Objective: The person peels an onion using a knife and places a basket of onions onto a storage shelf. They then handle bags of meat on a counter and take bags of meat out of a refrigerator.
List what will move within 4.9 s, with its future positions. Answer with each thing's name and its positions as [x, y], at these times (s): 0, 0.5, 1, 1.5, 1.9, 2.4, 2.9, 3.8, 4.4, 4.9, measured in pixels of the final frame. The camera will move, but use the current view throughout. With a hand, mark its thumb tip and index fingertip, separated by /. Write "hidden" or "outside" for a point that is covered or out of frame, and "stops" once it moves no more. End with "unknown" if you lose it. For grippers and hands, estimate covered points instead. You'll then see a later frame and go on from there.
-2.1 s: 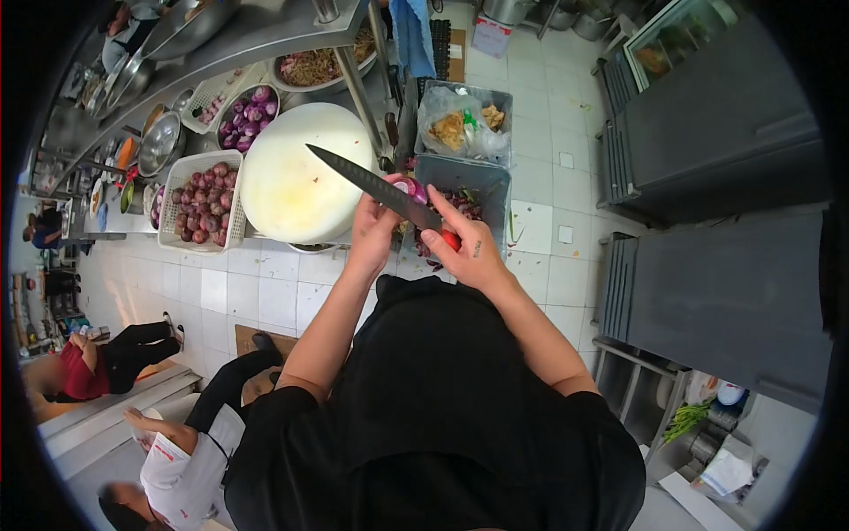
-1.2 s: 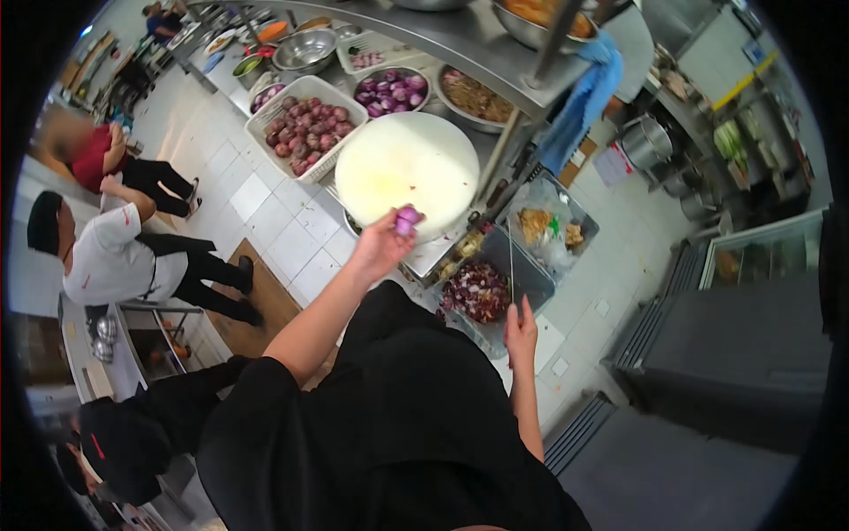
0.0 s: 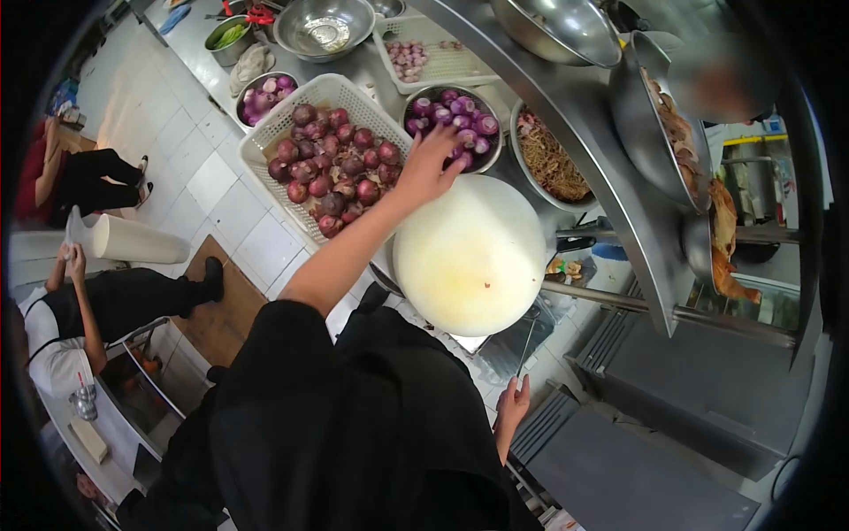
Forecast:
large knife with red handle: [525, 353] [524, 354] [538, 358] [555, 349] [555, 363] [550, 366] [579, 375] [543, 369] [570, 383] [567, 363]
red onion: hidden [293, 151] [375, 170] [540, 343] [549, 363] [554, 378] [558, 369] [544, 373] [560, 358] [543, 356]
left hand: [458, 163]/[459, 136] [287, 159]/[290, 143] [353, 159]/[385, 156] [539, 343]/[541, 327] [551, 365]/[553, 351] [553, 377]/[556, 368] [556, 366]/[559, 362] [543, 376]/[545, 364] [559, 355]/[563, 353] [538, 353]/[545, 347]
right hand: [513, 379]/[525, 376] [509, 365]/[529, 362] [515, 382]/[524, 379] [548, 381]/[560, 375] [554, 395]/[568, 394] [542, 392]/[551, 391] [564, 397]/[568, 397] [539, 403]/[551, 404] [553, 410]/[548, 415] [546, 397]/[544, 403]

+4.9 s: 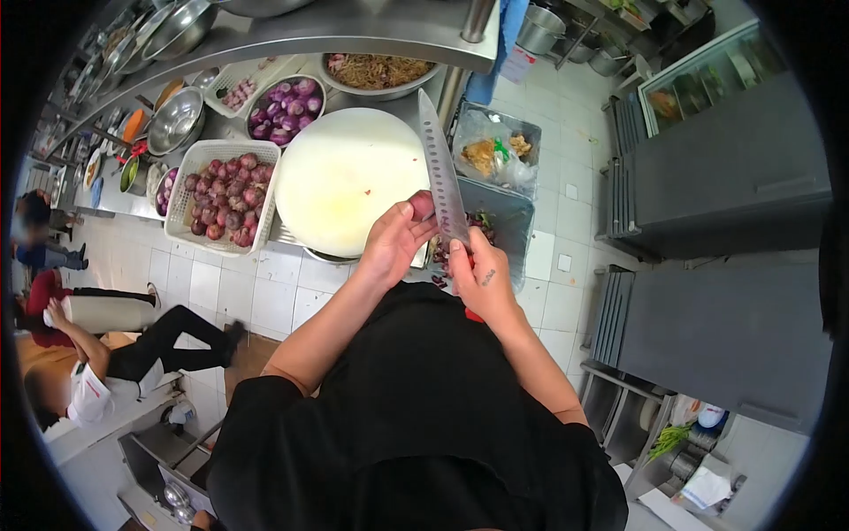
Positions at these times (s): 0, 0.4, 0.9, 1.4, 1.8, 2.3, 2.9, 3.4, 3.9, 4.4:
large knife with red handle: [446, 192] [423, 184] [422, 180] [413, 180] [435, 184] [458, 177] [437, 183] [410, 196] [403, 201] [414, 193]
red onion: [422, 206] [403, 211] [401, 209] [395, 207] [414, 214] [437, 221] [430, 216] [430, 202] [422, 203] [420, 198]
left hand: [402, 204]/[424, 197] [391, 214]/[398, 209] [392, 208]/[396, 211] [380, 204]/[391, 204] [404, 214]/[407, 210] [429, 218]/[438, 204] [425, 238]/[433, 205] [426, 228]/[428, 187] [422, 234]/[423, 187] [426, 221]/[421, 182]
right hand: [455, 245]/[464, 255] [434, 241]/[443, 248] [431, 233]/[442, 242] [429, 236]/[443, 246] [445, 241]/[456, 250] [463, 236]/[473, 248] [460, 240]/[474, 247] [445, 257]/[460, 207] [433, 259]/[446, 208] [447, 250]/[463, 198]

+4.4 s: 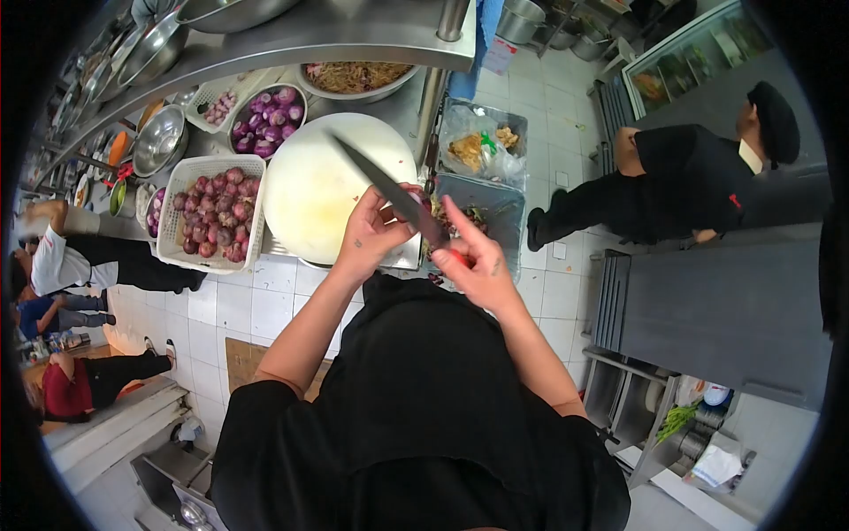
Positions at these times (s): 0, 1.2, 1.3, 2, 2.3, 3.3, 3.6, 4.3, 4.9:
large knife with red handle: [401, 199] [511, 198] [508, 200] [493, 204] [478, 204] [437, 204] [485, 181] [430, 207] [441, 207]
red onion: [407, 203] [419, 216] [417, 216] [427, 255] [428, 230] [446, 224] [452, 221] [434, 225] [448, 219]
left hand: [415, 227]/[408, 187] [410, 224]/[417, 199] [404, 224]/[414, 201] [422, 262]/[417, 239] [419, 239]/[414, 210] [450, 232]/[452, 206] [452, 228]/[451, 203] [441, 236]/[433, 204] [450, 232]/[445, 202]
right hand: [438, 254]/[451, 200] [515, 215]/[503, 212] [514, 216]/[506, 209] [504, 221]/[495, 217] [492, 234]/[492, 215] [473, 257]/[474, 221] [498, 226]/[499, 202] [460, 256]/[462, 221] [472, 257]/[483, 211]

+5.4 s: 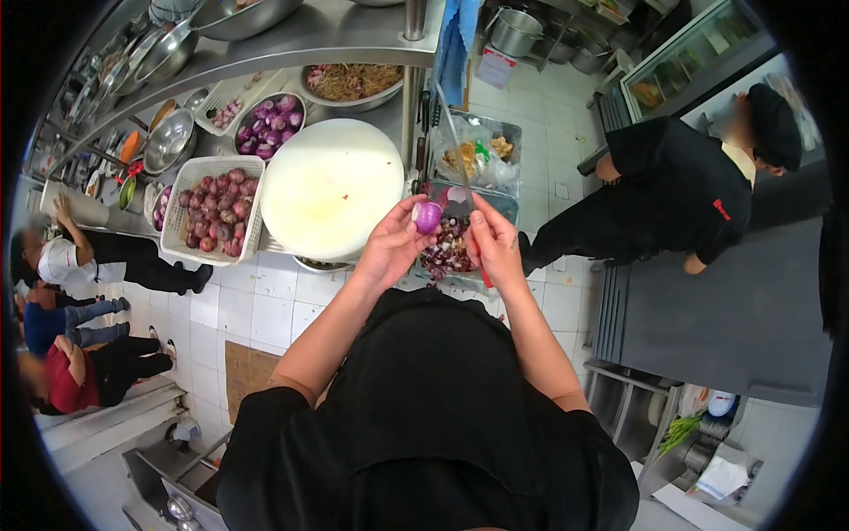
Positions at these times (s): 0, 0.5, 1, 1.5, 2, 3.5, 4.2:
large knife with red handle: [463, 175] [395, 201] [464, 172] [413, 197] [426, 176] [484, 185] [457, 192]
red onion: [426, 216] [421, 204] [424, 212] [430, 204] [432, 211] [446, 220] [437, 214]
left hand: [416, 225]/[424, 198] [408, 211]/[413, 185] [421, 217]/[423, 190] [428, 216]/[427, 189] [426, 213]/[431, 190] [436, 215]/[447, 200] [437, 219]/[436, 190]
right hand: [473, 213]/[467, 193] [436, 250]/[448, 196] [471, 219]/[475, 191] [446, 246]/[453, 201] [450, 222]/[453, 198] [496, 224]/[496, 202] [465, 229]/[469, 202]

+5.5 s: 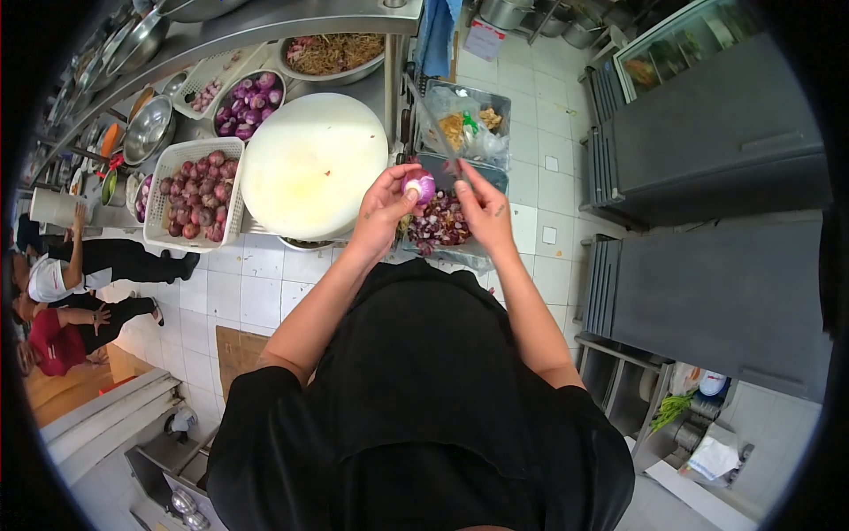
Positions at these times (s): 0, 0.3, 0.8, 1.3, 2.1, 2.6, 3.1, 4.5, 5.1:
large knife with red handle: [444, 146] [436, 171] [403, 176] [475, 153] [473, 170] [487, 178] [486, 216] [403, 263] [385, 238]
red onion: [418, 186] [419, 183] [422, 180] [434, 178] [472, 198] [426, 203] [225, 127] hidden hidden
left hand: [417, 190]/[418, 168] [413, 180]/[417, 160] [419, 191]/[425, 163] [437, 183]/[437, 160] [475, 210]/[465, 187] [423, 205]/[422, 190] [230, 126]/[217, 118] [299, 340]/[298, 330] [182, 245]/[194, 242]
right hand: [458, 187]/[462, 168] [454, 211]/[467, 169] [444, 222]/[446, 181] [483, 185]/[472, 166] [499, 212]/[491, 184] [501, 203]/[493, 182] [496, 222]/[492, 245] [408, 281]/[410, 270] [412, 221]/[402, 225]

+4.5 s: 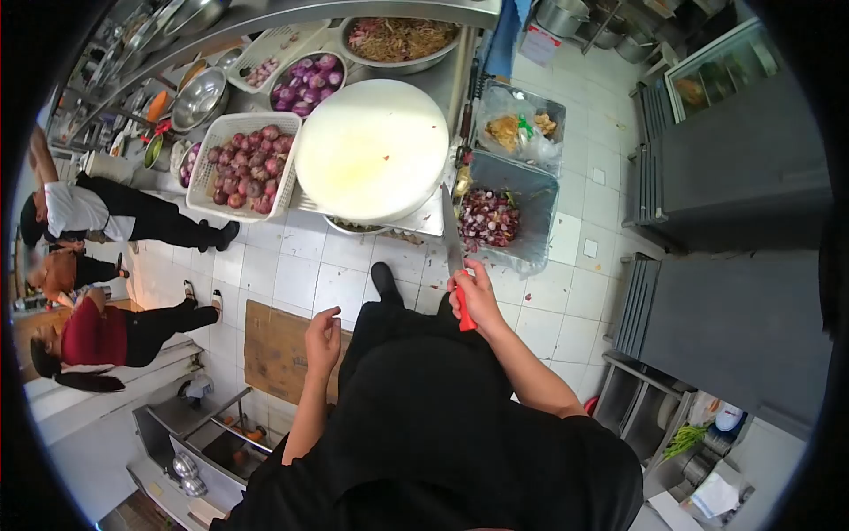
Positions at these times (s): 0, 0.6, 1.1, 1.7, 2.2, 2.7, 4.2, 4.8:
large knife with red handle: [454, 255] [456, 222] [426, 195] stops
small steel bowl of peeled onions: [190, 165] [190, 165] [190, 165] [190, 165] [190, 164] [163, 159] [294, 71] [155, 189]
steel colander of peeled onions: [308, 85] [308, 85] [308, 85] [308, 85] [304, 84] [321, 89] [322, 84] [198, 193]
left hand: [336, 320]/[337, 310] [226, 213]/[238, 213] [247, 201]/[256, 196] [195, 218]/[202, 220] [192, 186]/[197, 188] [165, 186]/[169, 185] [273, 59]/[279, 68] [139, 159]/[164, 164]
right hand: [457, 273]/[459, 263] [468, 214]/[457, 217] [370, 234]/[372, 228] [279, 215]/[281, 206] [280, 90]/[287, 80] [313, 82]/[320, 75] [331, 45]/[345, 39] [208, 201]/[213, 191]

